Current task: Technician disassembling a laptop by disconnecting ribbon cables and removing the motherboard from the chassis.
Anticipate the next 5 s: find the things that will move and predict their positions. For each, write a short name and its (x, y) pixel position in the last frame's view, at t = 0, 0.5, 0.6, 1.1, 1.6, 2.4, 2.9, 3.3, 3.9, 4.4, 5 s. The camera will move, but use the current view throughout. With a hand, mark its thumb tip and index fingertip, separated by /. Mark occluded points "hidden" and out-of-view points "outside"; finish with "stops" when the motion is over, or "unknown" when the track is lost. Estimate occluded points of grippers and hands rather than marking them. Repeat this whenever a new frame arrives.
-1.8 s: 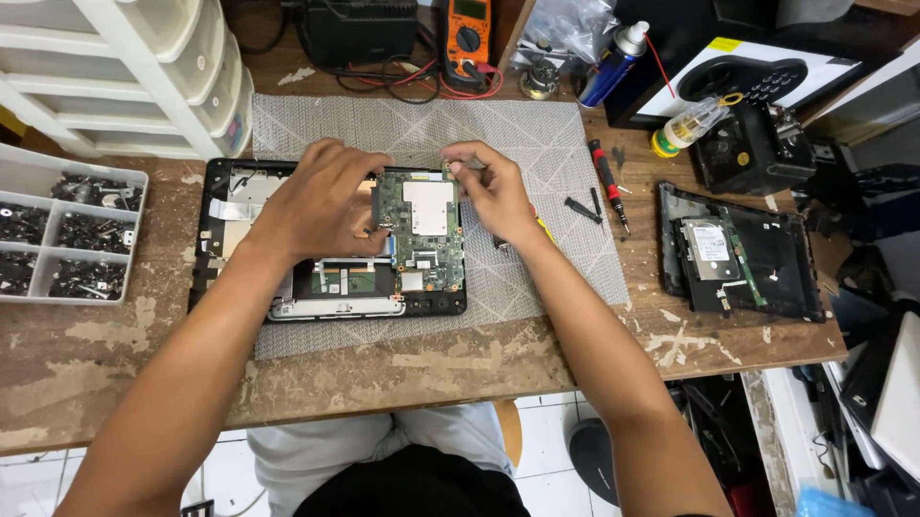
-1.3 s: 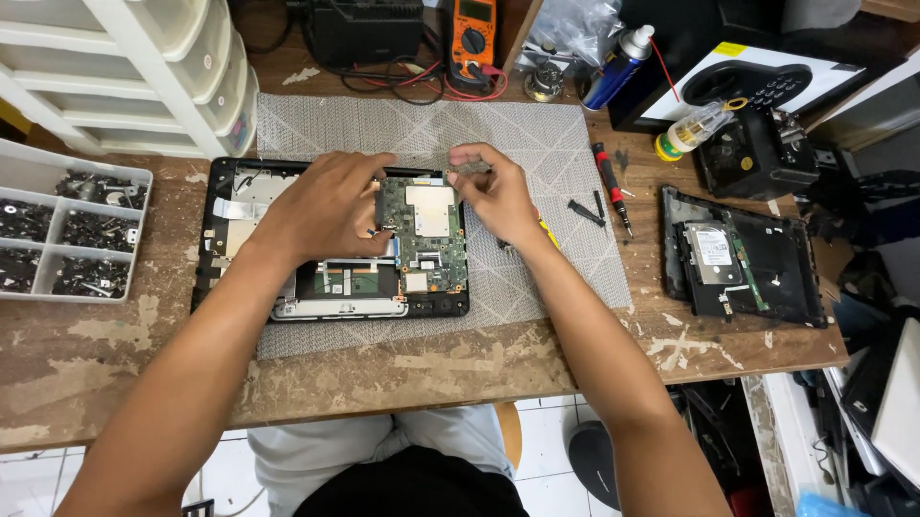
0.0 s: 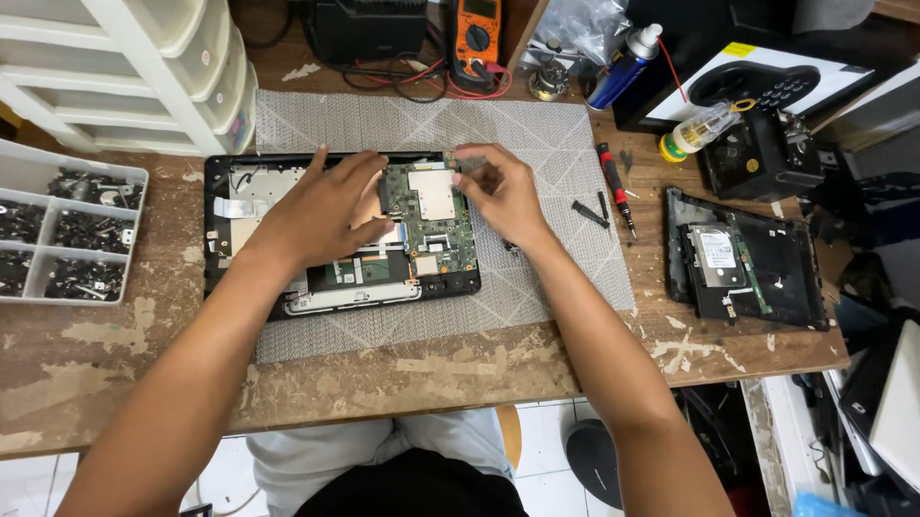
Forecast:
left hand: (392, 225)/(390, 162) (393, 220)/(400, 164) (393, 220)/(400, 165) (394, 220)/(401, 167) (435, 262)/(441, 245) (426, 237)/(421, 233) stops
right hand: (457, 180)/(454, 160) (457, 217)/(451, 214) (463, 238)/(454, 236) (465, 250)/(455, 247) (472, 255)/(460, 248) (454, 240)/(447, 239) (452, 236)/(447, 237) (452, 236)/(448, 233) (454, 232)/(445, 227) (468, 247)/(458, 250) (473, 236)/(462, 234)

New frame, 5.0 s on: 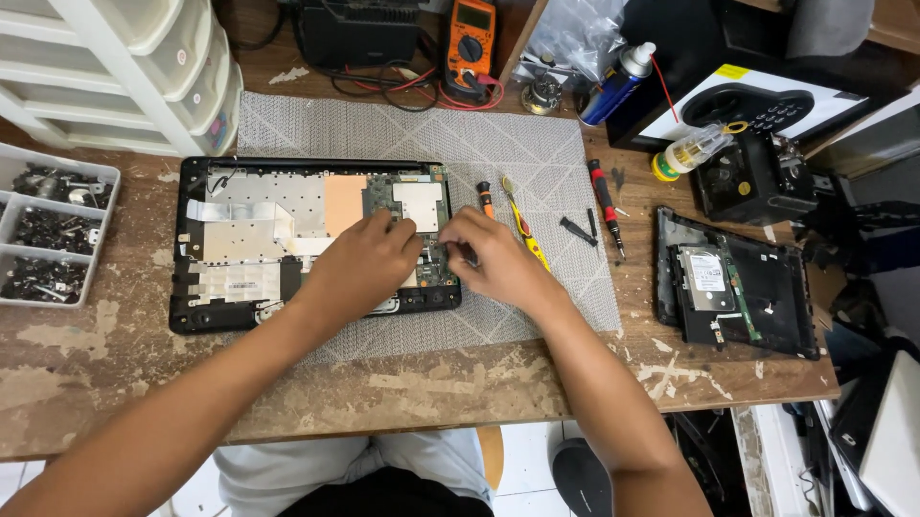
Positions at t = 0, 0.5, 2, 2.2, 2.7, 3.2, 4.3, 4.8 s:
left hand: (402, 251)/(407, 245) (399, 253)/(407, 245) (394, 246)/(404, 241) (396, 250)/(402, 242) (403, 263)/(398, 259) (399, 275)/(398, 273) (400, 249)/(408, 248) (395, 262)/(404, 249)
right hand: (454, 251)/(443, 249) (451, 248)/(438, 232) (440, 257)/(427, 254) (441, 258)/(429, 257) (433, 269)/(427, 265) (436, 274)/(430, 271) (437, 272)/(428, 269) (434, 266)/(422, 246)

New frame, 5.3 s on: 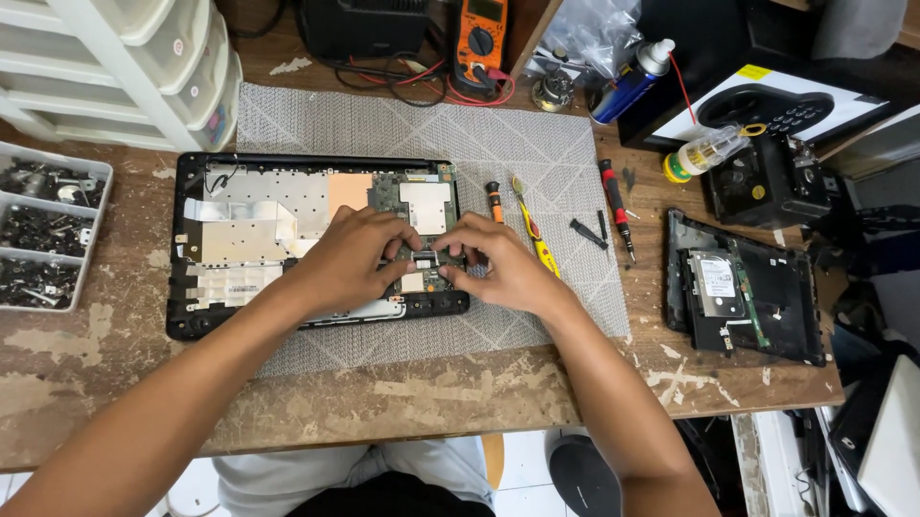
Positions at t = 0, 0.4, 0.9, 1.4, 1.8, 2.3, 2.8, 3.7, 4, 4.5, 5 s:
right hand: (445, 273)/(433, 250) (444, 273)/(437, 239) (445, 273)/(436, 270) (448, 278)/(439, 275) (447, 283)/(440, 281) (449, 271)/(437, 262) (448, 279)/(438, 275) (447, 284)/(439, 280) (450, 278)/(444, 274) (447, 266)/(432, 253) (444, 264)/(429, 250)

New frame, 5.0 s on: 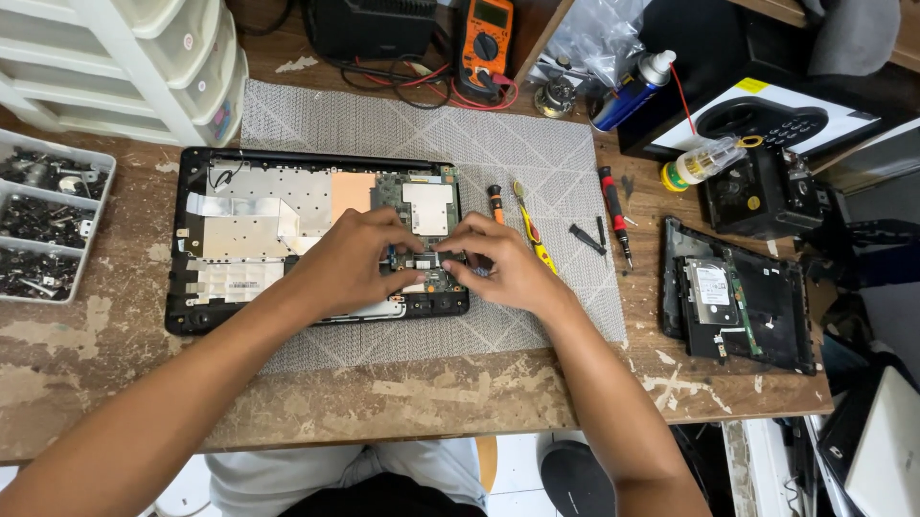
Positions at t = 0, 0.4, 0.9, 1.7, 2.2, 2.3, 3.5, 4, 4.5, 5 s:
left hand: (413, 276)/(417, 253) (401, 263)/(414, 245) (408, 263)/(421, 256) (399, 281)/(415, 288) (400, 285)/(418, 290) (399, 284)/(420, 290) (387, 286)/(408, 290) (391, 286)/(414, 291) (392, 282)/(412, 285) (394, 259)/(413, 252)
right hand: (446, 265)/(431, 251) (449, 268)/(432, 254) (447, 268)/(432, 246) (442, 273)/(431, 269) (445, 275)/(439, 271) (446, 275)/(439, 272) (445, 271)/(434, 264) (448, 271)/(436, 270) (450, 267)/(443, 258) (444, 273)/(436, 257)

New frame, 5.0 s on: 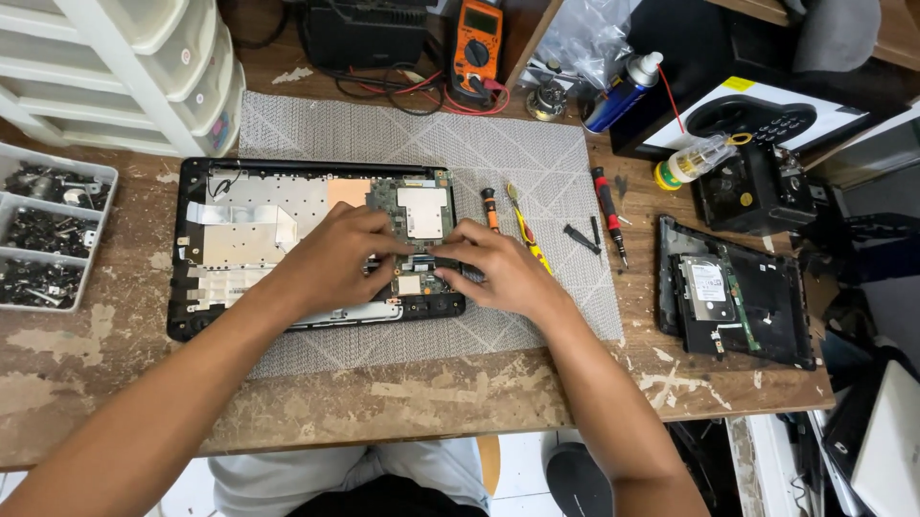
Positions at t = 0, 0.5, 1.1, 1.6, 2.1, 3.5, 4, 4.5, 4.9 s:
left hand: (390, 262)/(409, 255) (371, 234)/(389, 195) (366, 219)/(365, 179) (366, 211)/(355, 169) (371, 231)/(379, 196) (353, 268)/(352, 270) (346, 272)/(346, 272) (340, 268)/(344, 265) (353, 269)/(360, 261)
right hand: (440, 274)/(431, 259) (447, 260)/(434, 235) (456, 241)/(452, 196) (455, 244)/(459, 190) (452, 244)/(454, 208) (398, 275)/(401, 277) (404, 275)/(394, 269) (421, 224)/(404, 219) (431, 229)/(416, 229)

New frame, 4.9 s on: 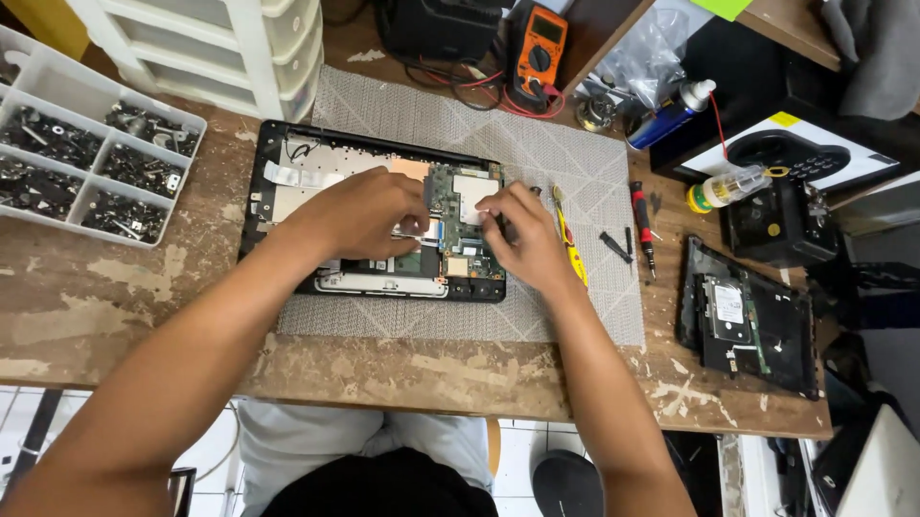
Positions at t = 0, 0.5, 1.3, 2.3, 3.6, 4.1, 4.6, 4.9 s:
left hand: (411, 244)/(418, 237) (396, 215)/(400, 210) (430, 251)/(430, 246) (427, 249)/(429, 246) (421, 245)/(427, 245) (407, 249)/(417, 242) (425, 248)/(430, 246) (425, 250)/(429, 239)
right hand: (486, 216)/(474, 214) (465, 232)/(453, 234) (457, 233)/(449, 228) (458, 233)/(452, 230) (451, 253)/(446, 245) stops

